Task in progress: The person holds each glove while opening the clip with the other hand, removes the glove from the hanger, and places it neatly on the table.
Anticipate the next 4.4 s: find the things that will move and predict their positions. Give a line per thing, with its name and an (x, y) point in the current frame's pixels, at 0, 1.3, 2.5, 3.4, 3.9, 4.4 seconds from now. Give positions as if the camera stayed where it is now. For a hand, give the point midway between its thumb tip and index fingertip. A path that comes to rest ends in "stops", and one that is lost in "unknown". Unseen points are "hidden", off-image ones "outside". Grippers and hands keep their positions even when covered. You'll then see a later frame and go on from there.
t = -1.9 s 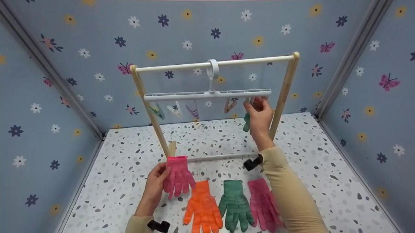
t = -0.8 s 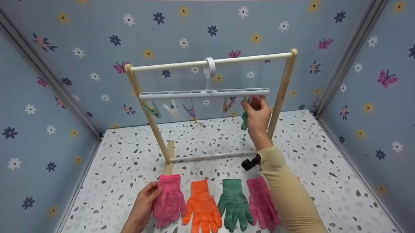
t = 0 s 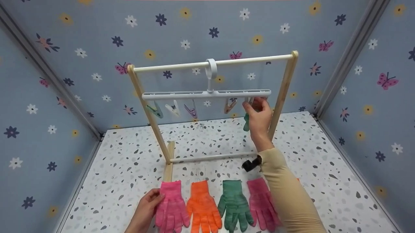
pink glove: (171, 206) (170, 208) (162, 194) stops
gray clothespin: (249, 101) (251, 100) (239, 98) stops
left hand: (161, 188) (156, 190) (153, 182) (179, 166) (194, 153) (200, 145)
right hand: (244, 97) (245, 98) (248, 98) (255, 99) (255, 98) (249, 93)

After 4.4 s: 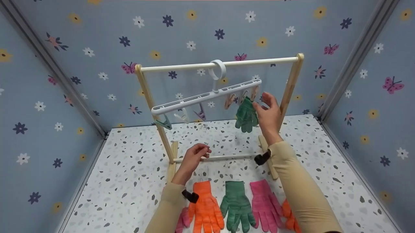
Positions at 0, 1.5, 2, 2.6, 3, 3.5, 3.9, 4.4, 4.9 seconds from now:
green glove: (246, 115) (246, 115) (246, 115) (246, 115) (246, 115) (246, 115) (246, 115) (246, 115) (247, 126)
left hand: (204, 145) (222, 118) (222, 115) (225, 113) (228, 114) (228, 112) (231, 110) (235, 101) (242, 102)

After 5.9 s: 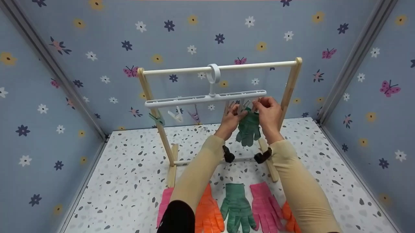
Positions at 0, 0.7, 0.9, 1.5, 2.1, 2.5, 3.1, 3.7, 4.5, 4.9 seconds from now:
green glove: (248, 127) (245, 128) (244, 129) (241, 130) (236, 135) (231, 140) (224, 146) (207, 156) (174, 177) (153, 184)
left hand: (242, 106) (239, 106) (238, 107) (237, 111) (231, 116) (225, 121) (218, 128) (199, 140) (164, 157) (143, 161)

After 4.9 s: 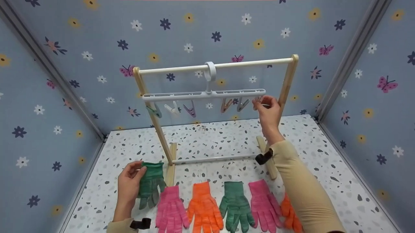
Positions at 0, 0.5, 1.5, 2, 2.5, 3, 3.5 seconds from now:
green glove: (151, 183) (144, 197) (143, 203) stops
beige clothespin: (257, 102) (257, 103) (258, 102) (259, 100) (264, 95) (260, 97) (260, 97)
left hand: (141, 161) (133, 170) (130, 178) (130, 178) (129, 178) (129, 175) (133, 171)
right hand: (253, 96) (253, 96) (254, 95) (254, 95) (254, 96) (255, 99) (257, 107)

